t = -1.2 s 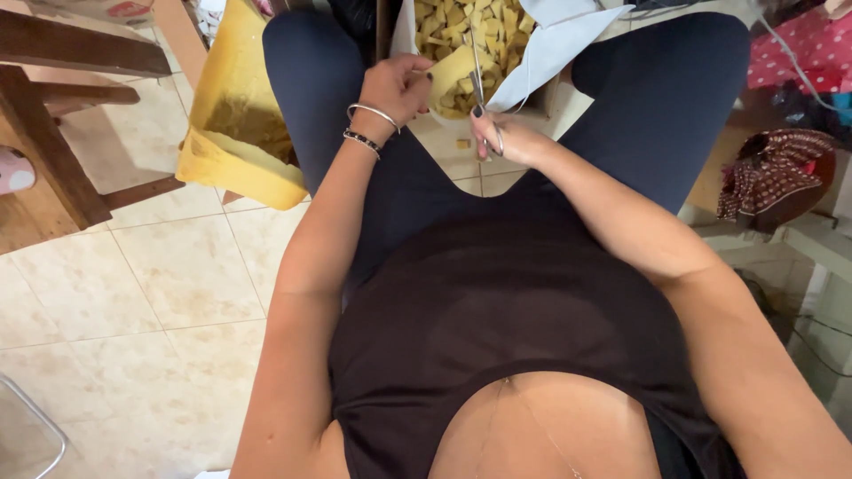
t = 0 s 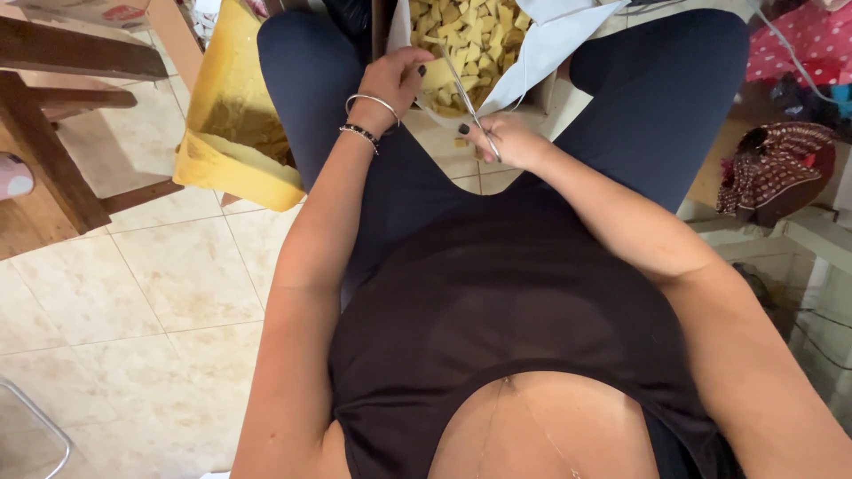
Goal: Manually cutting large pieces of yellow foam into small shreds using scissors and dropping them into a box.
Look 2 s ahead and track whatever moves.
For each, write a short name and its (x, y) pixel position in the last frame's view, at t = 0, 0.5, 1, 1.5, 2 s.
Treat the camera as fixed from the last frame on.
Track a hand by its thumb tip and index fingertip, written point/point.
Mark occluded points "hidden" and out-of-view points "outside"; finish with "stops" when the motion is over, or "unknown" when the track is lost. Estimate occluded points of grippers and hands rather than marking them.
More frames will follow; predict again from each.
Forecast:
yellow foam strip: (437, 73) (440, 70) (434, 53) (433, 54) (442, 59)
left hand: (414, 68)/(432, 59) (424, 68)/(430, 64) (423, 70)/(422, 45) (425, 67)/(425, 45) (434, 72)/(430, 57)

